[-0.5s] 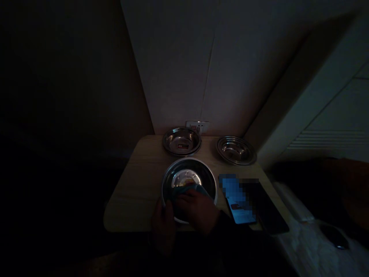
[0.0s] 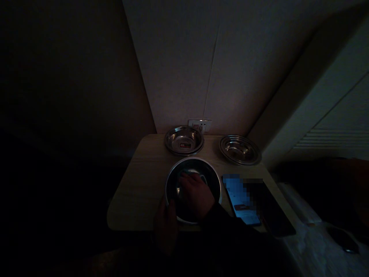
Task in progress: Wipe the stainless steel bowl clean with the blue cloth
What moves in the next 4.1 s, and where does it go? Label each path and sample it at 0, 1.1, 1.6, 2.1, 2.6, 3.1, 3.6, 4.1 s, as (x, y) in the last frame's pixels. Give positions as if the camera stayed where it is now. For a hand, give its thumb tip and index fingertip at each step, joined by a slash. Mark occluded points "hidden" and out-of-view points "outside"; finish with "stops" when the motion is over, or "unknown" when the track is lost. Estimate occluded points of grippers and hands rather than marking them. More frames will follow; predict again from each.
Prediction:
blue cloth: (193, 178) (217, 194) (208, 199) (215, 188) (214, 185) (208, 197) (215, 186) (213, 188)
right hand: (184, 187)/(177, 180) (204, 213)/(201, 214) (195, 209)/(189, 206) (204, 199)/(199, 199) (206, 199)/(200, 196) (198, 212)/(191, 207) (214, 202)/(206, 192) (203, 195)/(199, 192)

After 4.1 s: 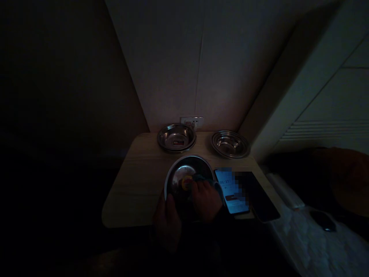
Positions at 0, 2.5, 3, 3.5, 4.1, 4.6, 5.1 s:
stainless steel bowl with round sticker: (191, 188) hidden hidden (194, 195) (197, 196) stops
blue cloth: (206, 182) (173, 184) (172, 184) (175, 178) (178, 178) (193, 165) (205, 175)
right hand: (196, 189)/(193, 186) (168, 202)/(159, 190) (168, 205)/(157, 194) (173, 196)/(162, 189) (177, 195)/(165, 189) (194, 182)/(183, 169) (195, 188)/(191, 184)

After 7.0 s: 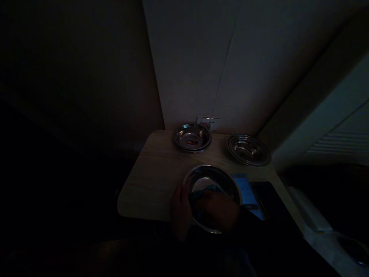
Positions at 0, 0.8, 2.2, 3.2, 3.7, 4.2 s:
stainless steel bowl with round sticker: (211, 199) (210, 194) stops
blue cloth: (206, 192) (210, 179) (212, 184) (220, 190) (219, 210) (218, 219)
left hand: (184, 185)/(190, 187) (184, 187)/(189, 188) (184, 180)/(187, 179) (184, 190)/(176, 180) (198, 195)/(199, 190) (196, 177)/(194, 177)
right hand: (205, 214)/(195, 211) (206, 191)/(201, 189) (218, 186)/(209, 177) (230, 177)/(224, 170) (227, 198)/(218, 177) (233, 205)/(226, 203)

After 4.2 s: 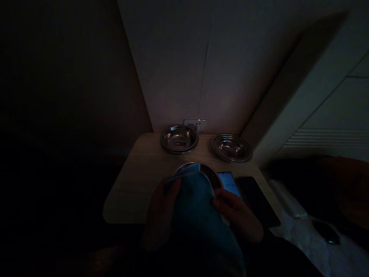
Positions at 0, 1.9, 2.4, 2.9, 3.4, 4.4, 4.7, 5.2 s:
blue cloth: (199, 215) (196, 206) (226, 222) (267, 176) (219, 187) (216, 183) (222, 178) (217, 180)
left hand: (178, 177)/(179, 178) (190, 199)/(201, 202) (212, 210)/(213, 202) (171, 184)/(171, 186) (175, 182)/(178, 180) (173, 182)/(179, 184) (173, 183)/(178, 181) (173, 183)/(179, 184)
right hand: (212, 201)/(208, 200) (202, 242)/(192, 220) (232, 202)/(224, 195) (284, 231)/(280, 210) (200, 198)/(194, 192) (183, 194)/(187, 195) (194, 185)/(195, 184) (190, 190)/(189, 192)

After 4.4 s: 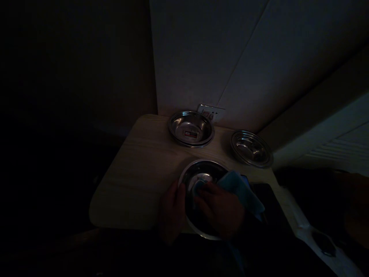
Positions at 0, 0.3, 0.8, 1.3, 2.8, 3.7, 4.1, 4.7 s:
blue cloth: (236, 191) (241, 184) (235, 185) (235, 179) (237, 179) (237, 178) (233, 176) (235, 173)
left hand: (184, 183)/(189, 184) (184, 184)/(187, 179) (183, 183)/(188, 183) (184, 181)/(189, 181) (182, 180)/(185, 173) (182, 179)/(184, 173) (181, 180)/(183, 174) (183, 180)/(186, 174)
right hand: (195, 198)/(197, 198) (206, 187)/(204, 184) (201, 192)/(199, 193) (201, 188)/(200, 188) (203, 182)/(200, 179) (201, 183)/(201, 184) (198, 182)/(198, 183) (201, 181)/(200, 180)

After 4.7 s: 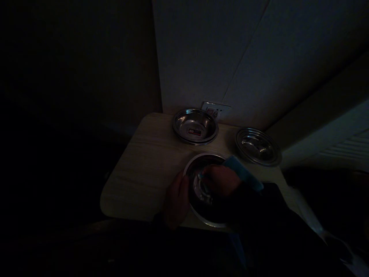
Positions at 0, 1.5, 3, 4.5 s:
right hand: (205, 178)/(204, 178) (204, 181)/(202, 180) (204, 195)/(202, 194) (207, 189)/(206, 189)

